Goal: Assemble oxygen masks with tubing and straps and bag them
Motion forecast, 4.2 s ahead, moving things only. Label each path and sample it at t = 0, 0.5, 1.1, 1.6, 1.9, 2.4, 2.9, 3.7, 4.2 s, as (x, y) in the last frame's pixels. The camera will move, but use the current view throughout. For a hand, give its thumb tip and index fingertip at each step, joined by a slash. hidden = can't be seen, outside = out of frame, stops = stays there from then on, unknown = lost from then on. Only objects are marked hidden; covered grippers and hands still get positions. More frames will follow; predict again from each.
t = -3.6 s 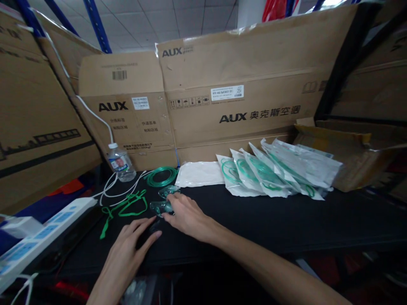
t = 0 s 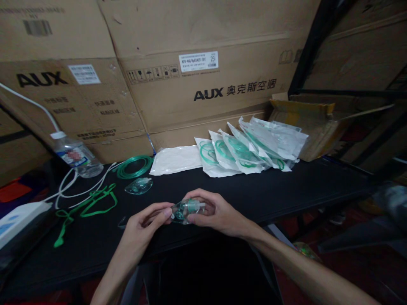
clear green oxygen mask: (186, 211) (181, 210) (171, 202) (174, 204) (175, 205) (175, 207) (175, 203) (174, 205) (174, 208)
metal nose clip: (173, 213) (172, 196) (168, 195) (170, 198) (173, 200) (173, 201) (172, 200) (172, 203) (172, 204)
left hand: (173, 209)/(173, 206) (170, 199)/(174, 196) (165, 196)/(166, 188) (168, 200)/(168, 190) (170, 200)/(169, 191) (172, 202)/(170, 195) (168, 200)/(167, 193) (170, 201)/(168, 196) (170, 202)/(169, 197)
right hand: (187, 224)/(183, 204) (187, 215)/(173, 208) (175, 211)/(172, 193) (171, 205)/(168, 198) (174, 205)/(172, 197) (175, 204)/(172, 196) (176, 203)/(173, 196) (174, 208)/(170, 201) (174, 210)/(171, 203)

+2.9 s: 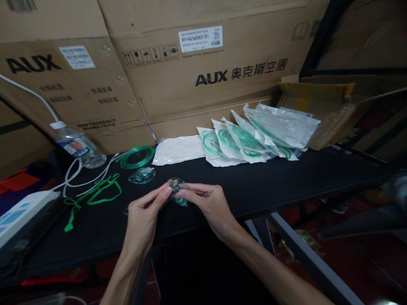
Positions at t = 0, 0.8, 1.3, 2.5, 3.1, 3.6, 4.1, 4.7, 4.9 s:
clear green oxygen mask: (178, 191) (177, 193) (177, 196) (175, 202) (178, 196) (182, 210) (189, 202) (193, 195) (194, 190)
metal nose clip: (175, 188) (175, 191) (175, 192) (173, 199) (176, 195) (183, 200) (182, 195) (185, 195) (184, 191)
left hand: (170, 188)/(170, 182) (173, 190)/(171, 184) (173, 191)/(172, 186) (170, 196)/(170, 193) (172, 195)/(172, 195) (175, 205)/(175, 182) (182, 194)/(191, 200) (177, 191)/(184, 194) (185, 192)/(191, 193)
right hand: (178, 191)/(175, 184) (176, 196)/(173, 190) (177, 198)/(173, 191) (175, 206)/(172, 198) (178, 202)/(173, 196) (186, 208)/(183, 207) (182, 191)/(188, 203) (194, 206)/(185, 184) (193, 207)/(191, 174)

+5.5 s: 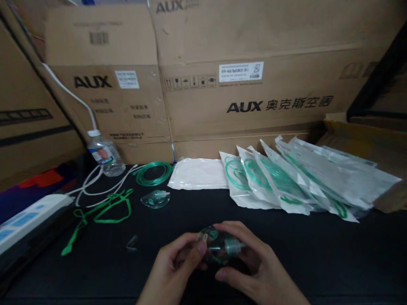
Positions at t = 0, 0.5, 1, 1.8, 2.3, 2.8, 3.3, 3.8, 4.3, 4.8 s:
clear green oxygen mask: (216, 246) (214, 248) (217, 248) (264, 231) (264, 232) (262, 233) (256, 230) (253, 234) (251, 235) (247, 238)
metal nose clip: (204, 241) (205, 247) (208, 245) (253, 220) (254, 219) (254, 222) (247, 216) (245, 219) (242, 222) (242, 222)
green elastic strap: (113, 208) (117, 202) (107, 139) (213, 238) (213, 232) (221, 220) (221, 223) (216, 218) (215, 217) (219, 218)
left hand: (209, 242)/(215, 240) (127, 203)/(124, 209) (101, 134)/(99, 132) (198, 225)/(206, 223) (223, 239)/(215, 246) (226, 230)/(227, 230) (231, 239)/(235, 234) (235, 248)/(240, 243) (235, 248)/(239, 249) (231, 246)/(231, 227)
right hand: (216, 274)/(213, 229) (215, 259)/(209, 235) (216, 257)/(211, 234) (267, 227)/(254, 233) (268, 228)/(255, 232) (264, 230)/(254, 227) (261, 227)/(246, 219) (253, 237)/(249, 229) (247, 242)/(249, 230) (241, 248)/(247, 242)

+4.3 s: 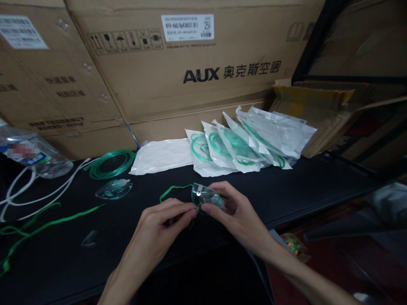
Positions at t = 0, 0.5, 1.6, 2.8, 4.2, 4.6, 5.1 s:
clear green oxygen mask: (207, 199) (204, 202) (202, 203) (192, 208) (191, 204) (191, 202) (203, 206)
green elastic strap: (179, 193) (182, 193) (182, 196) (183, 212) (174, 219) (174, 218) (180, 210)
left hand: (194, 214)/(199, 214) (191, 213)/(190, 197) (195, 220)/(199, 205) (190, 216)/(192, 208) (166, 269)/(189, 255) (168, 264)/(179, 262) (175, 217)/(184, 217)
right hand: (202, 206)/(206, 195) (198, 212)/(205, 206) (201, 211)/(197, 212) (222, 196)/(220, 203) (200, 218)/(190, 203) (200, 212)/(191, 202) (212, 193)/(206, 199)

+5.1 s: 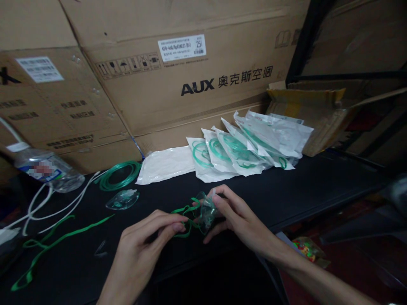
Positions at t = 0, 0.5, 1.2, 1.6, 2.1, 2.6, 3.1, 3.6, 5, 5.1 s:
clear green oxygen mask: (205, 212) (206, 217) (204, 220) (205, 227) (200, 224) (189, 226) (198, 224) (217, 194) (209, 200) (210, 199)
green elastic strap: (184, 217) (187, 215) (188, 218) (189, 217) (188, 229) (183, 227) (187, 239) (177, 219) stops
left hand: (180, 224)/(188, 223) (190, 224)/(193, 226) (192, 231)/(196, 212) (198, 239)/(203, 216) (196, 239)/(200, 222) (183, 231)/(183, 223) (188, 238)/(191, 229) (152, 239)/(154, 234) (127, 167)/(123, 172) (122, 163)/(118, 170)
right hand: (213, 198)/(208, 205) (209, 202)/(207, 207) (206, 206)/(208, 208) (207, 210)/(207, 202) (204, 229)/(195, 229) (226, 208)/(215, 211) (198, 225)/(190, 222) (214, 201)/(216, 193) (208, 208)/(203, 198) (208, 209)/(203, 198)

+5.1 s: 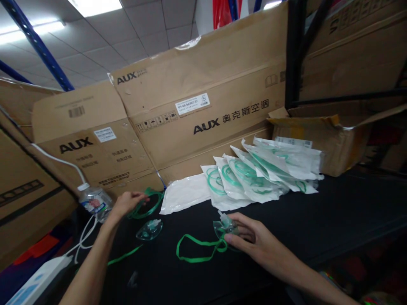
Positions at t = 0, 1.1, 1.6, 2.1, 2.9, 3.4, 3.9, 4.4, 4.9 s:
clear green oxygen mask: (226, 229) (227, 227) (227, 230) (250, 224) (330, 265) outside hidden hidden hidden
green elastic strap: (198, 248) (199, 246) (198, 249) (220, 238) (289, 275) outside hidden hidden hidden
coiled green tubing: (144, 202) (118, 179) (90, 158) (149, 188) (197, 256) (203, 266) (197, 272) (197, 276) (207, 259)
left hand: (150, 194)/(147, 200) (129, 188)/(126, 187) (115, 182)/(115, 174) (166, 264)/(172, 242) (191, 222)/(198, 212) (198, 229)/(201, 225) (188, 236)/(189, 232) (181, 238)/(185, 238) (174, 250)/(178, 242)
right hand: (224, 239)/(220, 227) (225, 236)/(222, 227) (225, 235)/(222, 227) (241, 217)/(241, 219) (280, 226)/(310, 262) (279, 304)/outside outside (261, 302)/(231, 273) outside/(242, 296)

